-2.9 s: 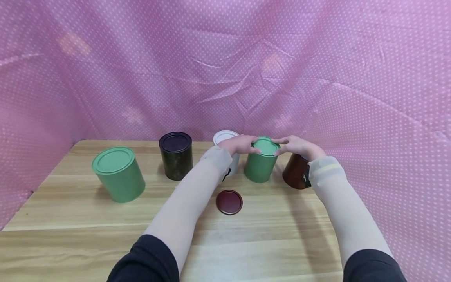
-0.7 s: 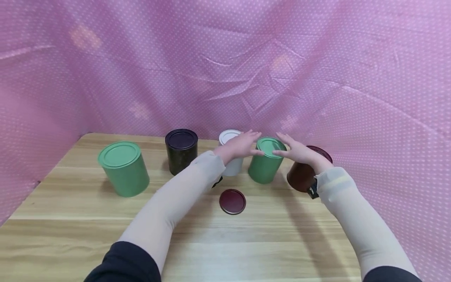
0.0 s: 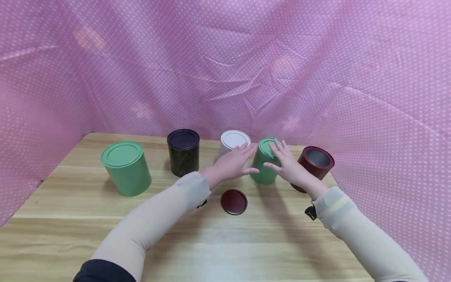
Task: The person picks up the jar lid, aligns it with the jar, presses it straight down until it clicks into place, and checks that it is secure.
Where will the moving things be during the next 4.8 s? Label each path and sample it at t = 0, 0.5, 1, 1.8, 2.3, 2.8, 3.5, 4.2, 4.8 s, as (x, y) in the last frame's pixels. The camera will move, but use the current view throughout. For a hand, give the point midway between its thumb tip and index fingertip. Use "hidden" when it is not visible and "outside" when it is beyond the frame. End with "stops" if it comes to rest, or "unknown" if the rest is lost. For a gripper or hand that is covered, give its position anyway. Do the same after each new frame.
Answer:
dark red jar lid: (234, 202) (234, 202) (234, 202) (233, 200) (233, 200) (233, 200) (233, 199) (235, 199) (239, 194)
left hand: (254, 158) (240, 174) (230, 184) (224, 196) (222, 198) (222, 199) (223, 197) (224, 198) (230, 193)
right hand: (264, 154) (250, 170) (240, 185) (235, 198) (233, 201) (234, 199) (234, 197) (236, 197) (241, 194)

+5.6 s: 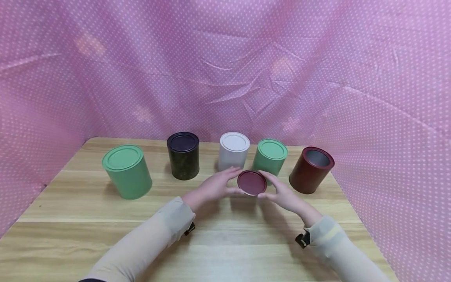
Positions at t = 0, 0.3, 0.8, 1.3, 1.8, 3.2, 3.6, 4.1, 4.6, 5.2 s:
dark red jar lid: (252, 183) (260, 177) (279, 171) (298, 163) (308, 155) (319, 151) (318, 153) (316, 153) (317, 156) (318, 158)
left hand: (241, 181) (249, 175) (267, 169) (286, 161) (295, 153) (306, 147) (305, 149) (305, 150) (307, 155) (308, 155)
right hand: (255, 183) (264, 177) (282, 171) (301, 164) (311, 156) (322, 150) (321, 153) (319, 155) stops

